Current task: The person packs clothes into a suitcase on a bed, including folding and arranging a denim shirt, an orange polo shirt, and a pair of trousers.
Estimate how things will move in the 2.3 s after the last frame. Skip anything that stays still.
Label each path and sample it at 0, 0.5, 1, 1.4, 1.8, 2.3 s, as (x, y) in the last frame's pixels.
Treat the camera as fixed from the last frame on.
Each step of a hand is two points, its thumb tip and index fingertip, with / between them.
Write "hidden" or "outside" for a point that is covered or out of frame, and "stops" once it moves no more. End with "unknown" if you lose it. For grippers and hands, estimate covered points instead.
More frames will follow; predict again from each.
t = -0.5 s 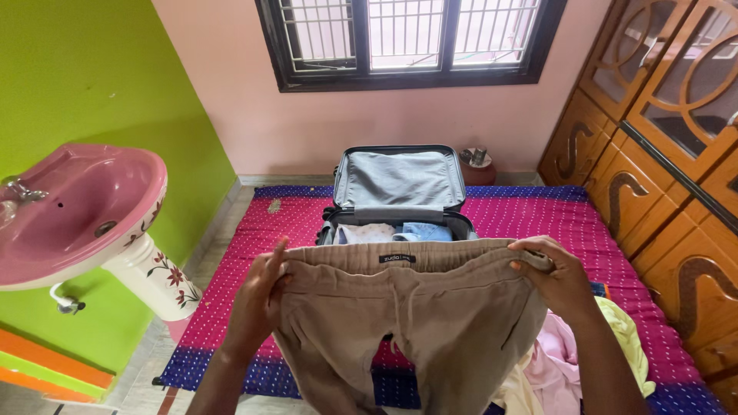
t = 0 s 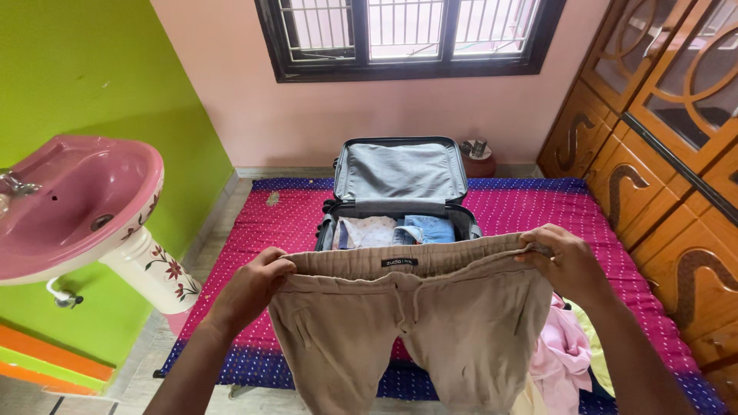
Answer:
beige drawstring trousers: (413, 317) (417, 304) (426, 291) (411, 276) (405, 263) (404, 259)
left hand: (288, 275)/(296, 265) (283, 247)/(289, 232) (293, 249)/(308, 226) (281, 228)/(295, 220) (303, 198)/(298, 182) (348, 192)/(347, 184)
right hand: (521, 256)/(523, 239) (549, 219)/(553, 216) (538, 188)/(552, 185) (526, 177)/(537, 173) (504, 166)/(514, 163) (453, 166)/(464, 162)

